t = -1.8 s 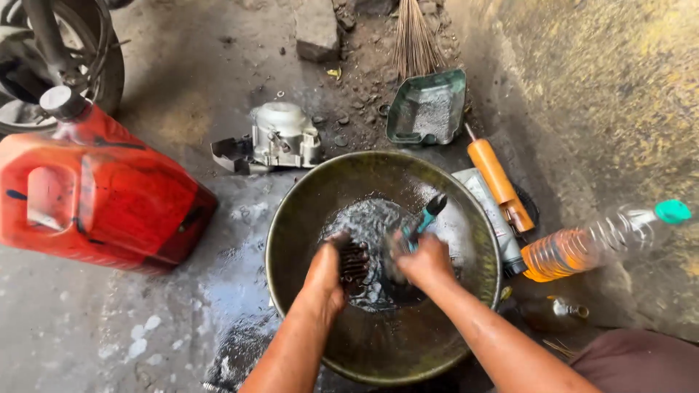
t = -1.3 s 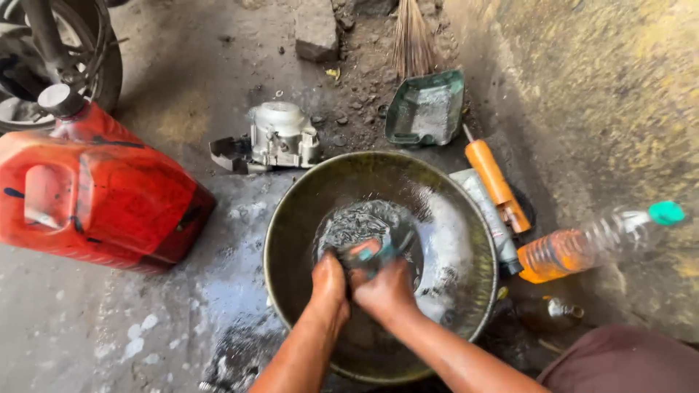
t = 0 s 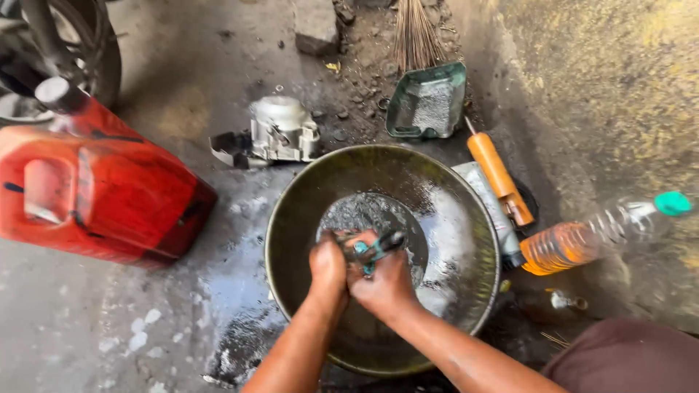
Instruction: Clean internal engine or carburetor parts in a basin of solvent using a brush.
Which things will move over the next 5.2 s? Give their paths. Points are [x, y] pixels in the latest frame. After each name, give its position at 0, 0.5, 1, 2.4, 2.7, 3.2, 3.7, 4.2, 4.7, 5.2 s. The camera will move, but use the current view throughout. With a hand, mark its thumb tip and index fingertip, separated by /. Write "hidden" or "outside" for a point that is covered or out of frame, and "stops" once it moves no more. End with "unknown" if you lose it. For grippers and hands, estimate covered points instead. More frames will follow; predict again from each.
teal-handled paintbrush: [369, 252] [395, 233] [370, 260] [372, 260] [408, 243] [395, 217] [398, 235] [421, 220] [417, 213] [401, 209]
small metal engine part with gear: [346, 251] [345, 262] [344, 261] [348, 264] [343, 264] [363, 268] [357, 266] [356, 264] [365, 270] [369, 277]
left hand: [327, 232]/[351, 235] [314, 229]/[342, 232] [329, 238]/[346, 236] [336, 237]/[351, 243] [336, 236]/[345, 239] [347, 234]/[366, 239] [343, 217]/[357, 243] [352, 235]/[354, 242] [368, 240]/[365, 251] [351, 246]/[370, 243]
right hand: [350, 265]/[350, 248] [367, 260]/[370, 241] [353, 280]/[349, 266] [356, 271]/[353, 258] [396, 256]/[404, 256] [364, 250]/[373, 240] [370, 259]/[373, 244] [389, 257]/[382, 247] [394, 237]/[402, 230] [370, 236]/[379, 232]

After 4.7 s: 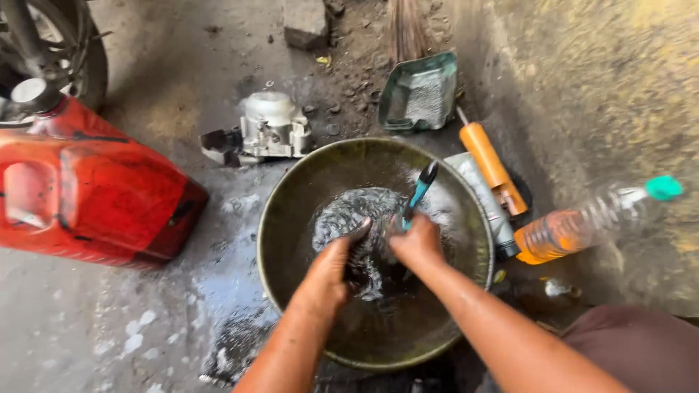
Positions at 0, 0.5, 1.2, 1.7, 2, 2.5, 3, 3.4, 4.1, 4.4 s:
teal-handled paintbrush: [413, 204] [396, 200] [359, 311] stops
small brownish glass bottle: [548, 291] [548, 291] [565, 281] [577, 273] [584, 269] outside hidden hidden outside outside
small metal engine part with gear: [360, 262] [364, 270] [315, 238] [313, 238] [312, 239] [335, 297] [390, 232] [683, 171] [337, 269] [325, 266]
left hand: [363, 232]/[360, 244] [346, 238]/[365, 235] [322, 242]/[322, 238] [328, 255]/[323, 229] [322, 251]/[321, 233] [339, 254]/[340, 248] [402, 248]/[410, 205] outside [336, 227]/[356, 240] [332, 226]/[350, 241]
right hand: [390, 229]/[398, 222] [364, 228]/[374, 224] [457, 276]/[448, 256] [568, 294]/[585, 280] [581, 265]/[629, 232] [614, 315]/[658, 270] unknown

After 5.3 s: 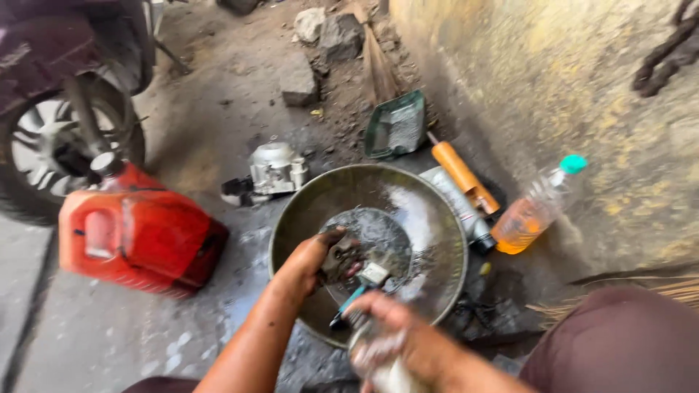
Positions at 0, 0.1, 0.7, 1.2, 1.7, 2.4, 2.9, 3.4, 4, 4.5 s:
small brownish glass bottle: [382, 358] [403, 340] [409, 329] [404, 333] [396, 344] [413, 329] [417, 328] [403, 343] [406, 320] [390, 346]
small metal engine part with gear: [342, 259] [349, 254] [351, 255] [358, 254] [352, 250] [353, 255] [358, 242] [361, 238] [351, 224] [362, 239]
left hand: [346, 226]/[360, 240] [346, 225]/[359, 239] [351, 227]/[361, 239] [360, 236]/[371, 244] [351, 223]/[372, 234] [364, 240]/[370, 226] [360, 230]/[364, 223] [355, 228]/[377, 213] [329, 211]/[361, 204] [361, 227]/[378, 220]
right hand: [373, 334]/[360, 295] [372, 336]/[361, 299] [378, 321]/[366, 287] [376, 323]/[367, 285] [376, 324]/[363, 290] [386, 312]/[376, 275] [392, 308]/[384, 273] [391, 308]/[379, 270] [380, 314]/[367, 273] [368, 323]/[361, 278]

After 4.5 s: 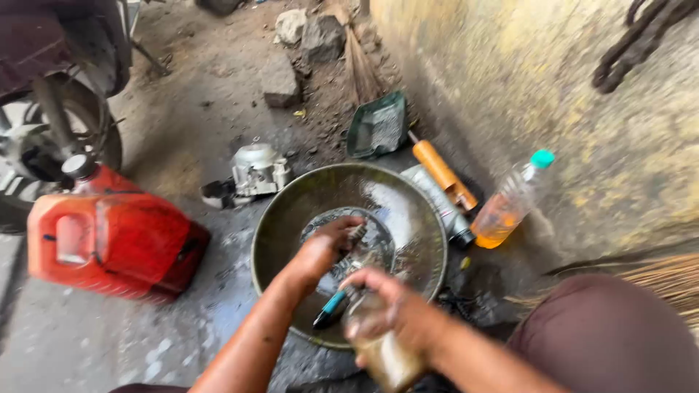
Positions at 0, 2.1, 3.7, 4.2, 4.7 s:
teal-handled paintbrush: [339, 296] [339, 296] [339, 296] [339, 296] [377, 280]
small brownish glass bottle: [380, 344] [497, 272] stops
left hand: [348, 228]/[364, 221] [345, 253]/[333, 225] outside outside [317, 273]/[298, 253]
right hand: [358, 323]/[349, 279] [481, 167]/[488, 144] unknown

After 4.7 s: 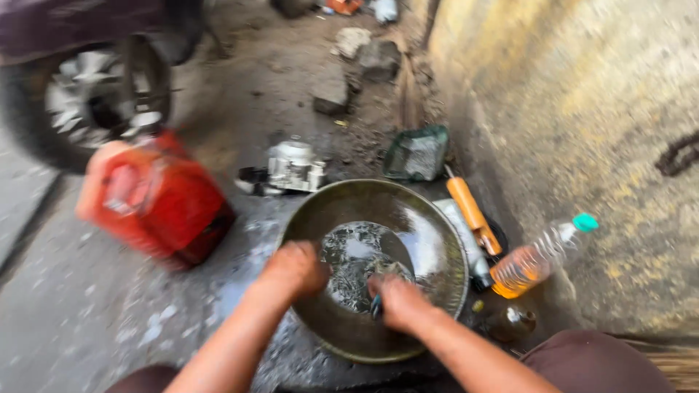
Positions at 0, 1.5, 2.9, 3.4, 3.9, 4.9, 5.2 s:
teal-handled paintbrush: [379, 295] [377, 255] [375, 251] [365, 248] [372, 253] [385, 232] [392, 229]
dark greasy metal engine part: hidden [337, 266] [347, 284] [336, 278] [343, 276] [349, 277] [357, 272]
left hand: [327, 271]/[311, 247] [338, 243]/[353, 246] [343, 262]/[361, 264] [338, 256]/[355, 260] [333, 253]/[354, 257] stops
right hand: [389, 310]/[373, 292] [353, 262]/[356, 250] [354, 258]/[357, 256] [348, 261]/[348, 254] [357, 266]/[358, 256] [365, 254]/[363, 242] [358, 248]/[356, 242]

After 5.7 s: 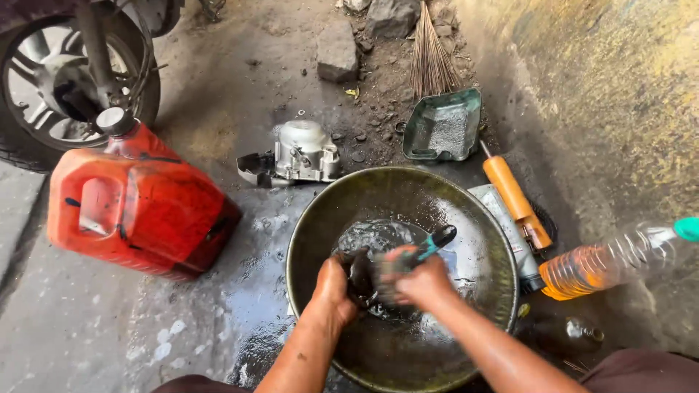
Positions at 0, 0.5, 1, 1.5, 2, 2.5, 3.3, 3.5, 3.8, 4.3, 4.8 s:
teal-handled paintbrush: [416, 254] [413, 258] [443, 246] [392, 270] [432, 263] [407, 247] [407, 254] [424, 265] [397, 250] [398, 260] [418, 243]
dark greasy metal engine part: [362, 277] [367, 278] [376, 268] [363, 280] [365, 268] [377, 281] [372, 282] [356, 272] [373, 283] [382, 285] [382, 289]
left hand: [351, 256]/[366, 250] [346, 253]/[369, 252] [365, 251]/[378, 243] [353, 253]/[372, 256] [360, 241]/[369, 250] [369, 251]/[382, 254] [363, 259]/[383, 259] [342, 243]/[366, 251] [367, 258]/[383, 265] [377, 258]/[393, 262] [376, 257]/[396, 255]
right hand: [383, 274]/[387, 264] [379, 275]/[376, 266] [437, 256]/[441, 253] [380, 273]/[376, 263] [426, 268]/[430, 263] [386, 265]/[383, 254] [389, 260]/[392, 256] [420, 265]/[432, 261] [383, 273]/[386, 263] [383, 272]/[388, 274] [385, 267]/[389, 263]

